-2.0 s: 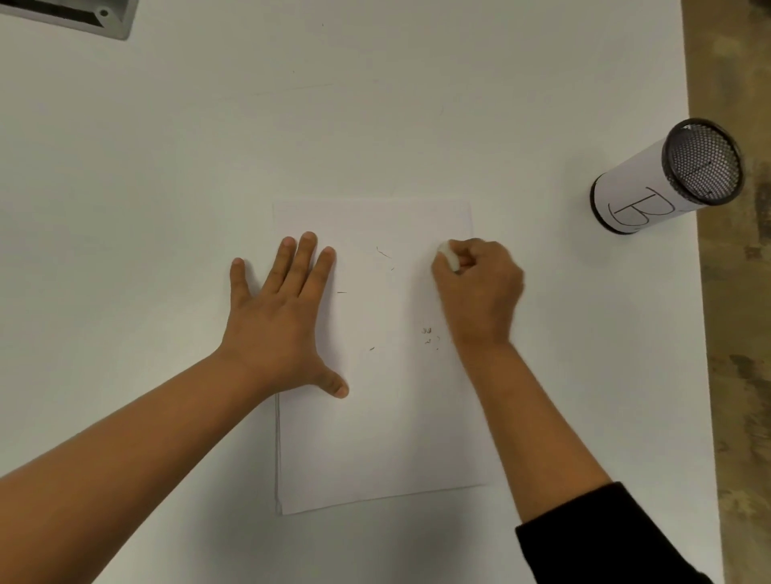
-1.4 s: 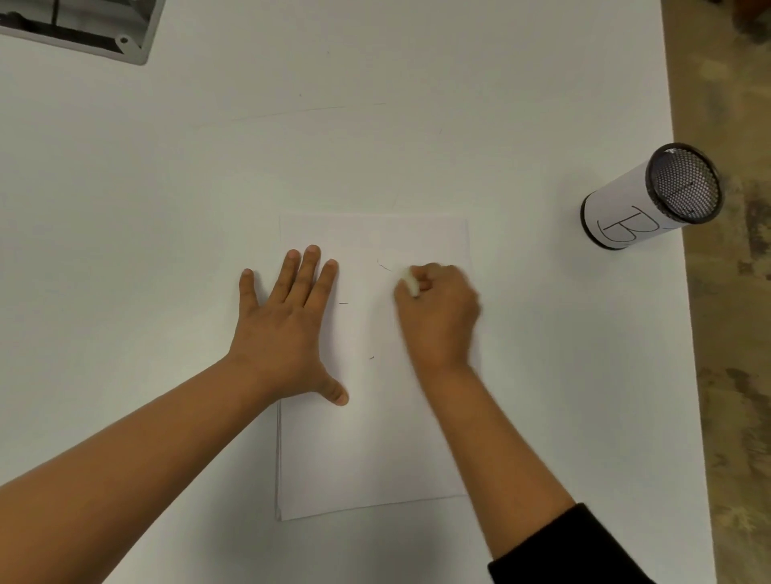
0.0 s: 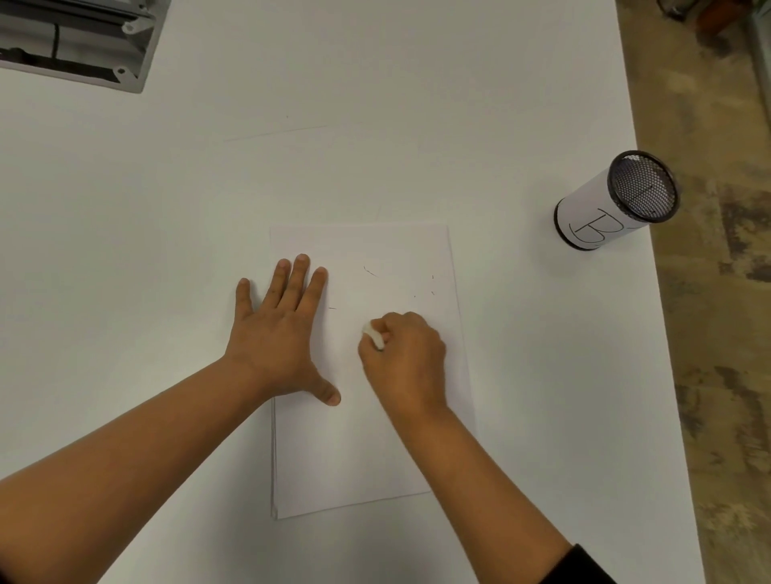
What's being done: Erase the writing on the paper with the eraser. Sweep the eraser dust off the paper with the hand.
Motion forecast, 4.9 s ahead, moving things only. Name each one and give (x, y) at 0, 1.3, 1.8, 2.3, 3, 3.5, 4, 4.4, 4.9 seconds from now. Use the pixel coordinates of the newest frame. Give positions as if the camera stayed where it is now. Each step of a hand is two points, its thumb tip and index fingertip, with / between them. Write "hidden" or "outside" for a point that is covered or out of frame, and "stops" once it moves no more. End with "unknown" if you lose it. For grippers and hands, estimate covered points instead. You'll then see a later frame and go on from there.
white eraser: (373, 336) (370, 313) (349, 287) (431, 270) (426, 383) (421, 381) (454, 412) (431, 431) hidden
left hand: (344, 395)/(317, 260) (340, 393)/(317, 262) (341, 391)/(318, 261) (340, 394)/(316, 261) (341, 395)/(317, 261) (341, 395)/(317, 261) (342, 394)/(316, 259) (365, 385)/(320, 253) (289, 387)/(312, 384)
right hand: (372, 329)/(373, 337) (362, 306)/(367, 293) (344, 281)/(349, 269) (416, 266)/(421, 260) (418, 362)/(419, 362) (394, 359)/(401, 379) (444, 400)/(438, 380) (424, 426)/(422, 416) (324, 416)/(312, 395)

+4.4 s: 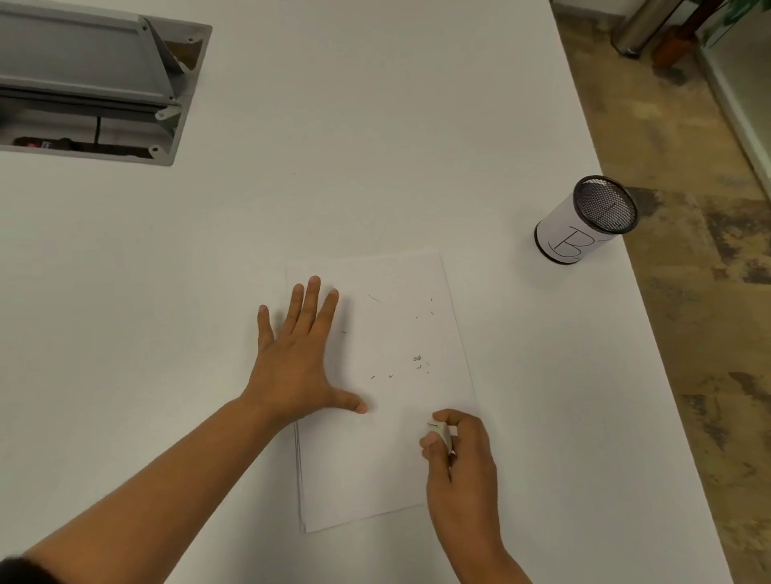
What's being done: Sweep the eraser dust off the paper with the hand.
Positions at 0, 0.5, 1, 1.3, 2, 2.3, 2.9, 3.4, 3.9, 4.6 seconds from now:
white eraser: (441, 435) hidden hidden hidden hidden hidden hidden hidden hidden (412, 444)
dark eraser dust: (418, 361) (418, 361) (419, 359) (455, 359) (536, 359) stops
left hand: (378, 396)/(330, 284) (310, 404)/(330, 399) (342, 464)/(310, 342) (343, 470)/(309, 344) (344, 469)/(312, 344) (341, 482)/(309, 385) (340, 471)/(309, 350) (343, 467)/(312, 341) (343, 472)/(312, 344) (415, 404)/(405, 401)
right hand: (435, 432)/(432, 421) (344, 424)/(332, 407) (363, 398)/(393, 351) (445, 368)/(482, 338) (457, 367)/(493, 335) (291, 370)/(291, 324) (347, 329)/(385, 290) (479, 338)/(527, 326) (480, 353)/(523, 332) (401, 436)/(391, 419)

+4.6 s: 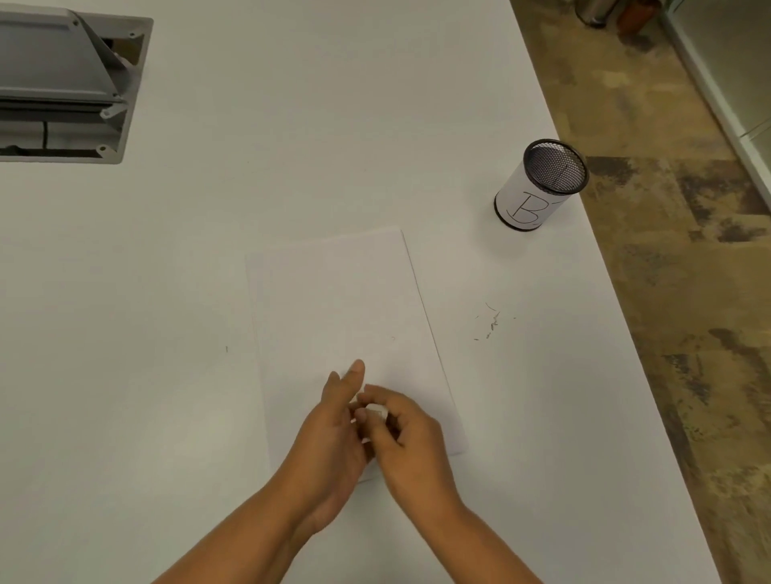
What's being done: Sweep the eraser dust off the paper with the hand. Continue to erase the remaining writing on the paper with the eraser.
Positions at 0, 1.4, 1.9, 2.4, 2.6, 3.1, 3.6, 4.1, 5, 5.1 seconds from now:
white eraser: (376, 413) (395, 321) (404, 369) (401, 364) (382, 316) (387, 369) (377, 358) (366, 312) (397, 307) (403, 327)
left hand: (370, 372)/(371, 375) (395, 406)/(357, 294) (396, 408)/(358, 294) (397, 408)/(358, 294) (397, 407)/(354, 293) (394, 406)/(342, 292) (394, 403)/(343, 292) (397, 405)/(344, 293) stops
right hand: (364, 407)/(354, 391) (394, 334)/(401, 327) (399, 375)/(406, 370) (391, 353)/(399, 350) (383, 331)/(389, 327) (380, 372)/(389, 372) (371, 350)/(378, 349) (363, 314)/(369, 311) (395, 315)/(402, 315) (401, 328)/(408, 330)

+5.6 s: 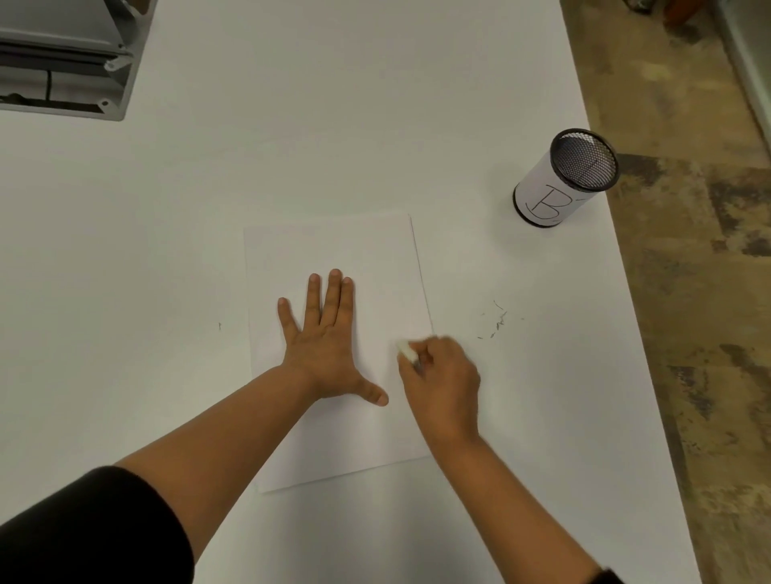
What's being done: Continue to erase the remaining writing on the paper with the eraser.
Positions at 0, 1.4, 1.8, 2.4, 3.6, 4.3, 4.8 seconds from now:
white eraser: (408, 353) (375, 323) (419, 369) (333, 373) (304, 314) (367, 302) (369, 288)
left hand: (391, 399)/(343, 276) (390, 393)/(339, 274) (393, 393)/(336, 273) (349, 415)/(240, 317) (345, 408)/(237, 320) (348, 416)/(242, 317) (348, 417)/(242, 320)
right hand: (398, 361)/(406, 365) (377, 327)/(383, 328) (411, 369)/(420, 377) (329, 368)/(334, 366) (298, 330)/(307, 327) (358, 302)/(372, 302) (358, 300)/(368, 302)

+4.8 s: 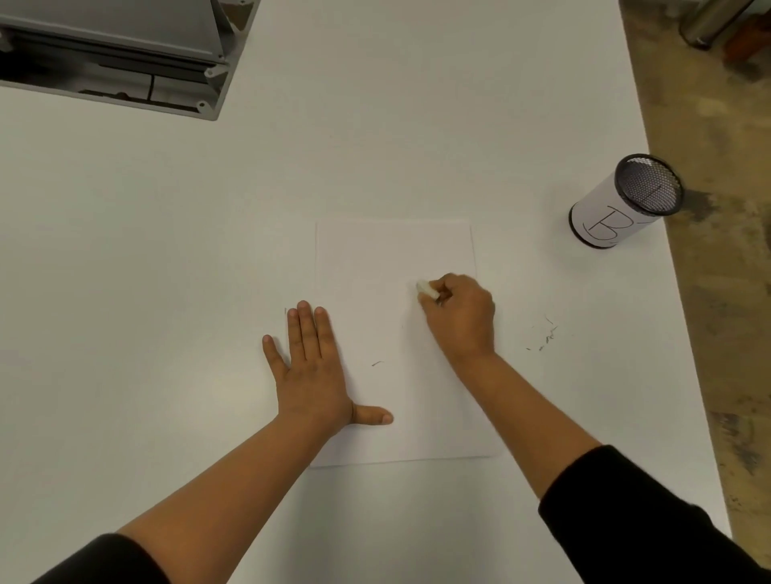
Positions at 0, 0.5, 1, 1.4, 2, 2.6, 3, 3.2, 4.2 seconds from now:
white eraser: (428, 290) (389, 325) (360, 345) (355, 334) (383, 253) (427, 328) (449, 341) (436, 362) (400, 349)
left hand: (398, 411)/(310, 308) (398, 411)/(311, 306) (398, 412)/(311, 307) (399, 411)/(309, 307) (398, 409)/(311, 305) (392, 437)/(334, 330) (400, 487)/(409, 419) (397, 487)/(408, 419) (396, 495)/(410, 416)
right hand: (416, 301)/(424, 304) (383, 328)/(393, 330) (358, 339)/(369, 339) (351, 326)/(362, 326) (382, 247)/(393, 259) (422, 328)/(432, 334) (445, 343)/(445, 332) (427, 369)/(423, 357) (398, 340)/(397, 332)

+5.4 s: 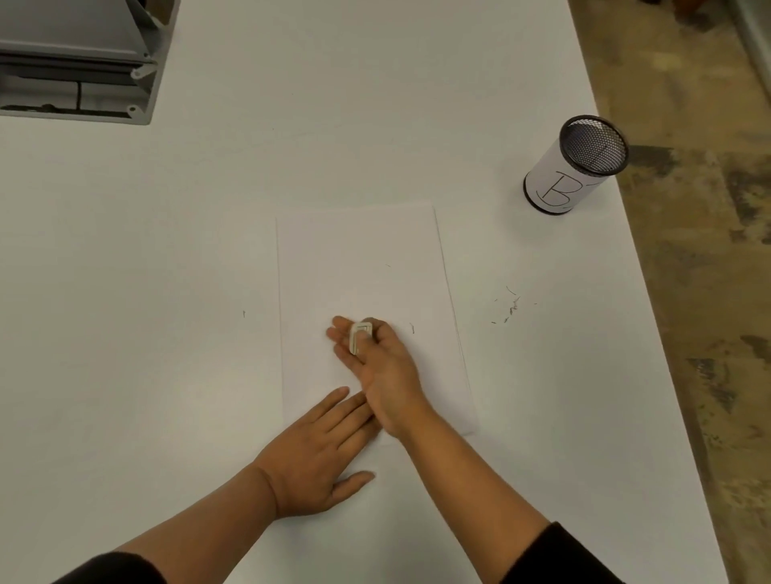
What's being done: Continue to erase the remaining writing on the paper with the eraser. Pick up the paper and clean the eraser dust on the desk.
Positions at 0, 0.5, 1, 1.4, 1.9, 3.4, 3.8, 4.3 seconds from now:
white eraser: (360, 336) (396, 315) (362, 272) (452, 262) (465, 279) (458, 377) (458, 383) (460, 374)
left hand: (374, 469)/(382, 409) (374, 473)/(388, 409) (379, 455)/(383, 393) (362, 414)/(361, 354) (361, 411)/(362, 352) (325, 366)/(278, 343) (314, 362)/(300, 374) (316, 357)/(315, 328)
right hand: (375, 323)/(373, 322) (395, 306)/(391, 307) (355, 269)/(351, 263) (458, 260)/(461, 254) (452, 278)/(458, 278) (447, 378)/(461, 353) (447, 386)/(467, 351) (441, 374)/(465, 342)

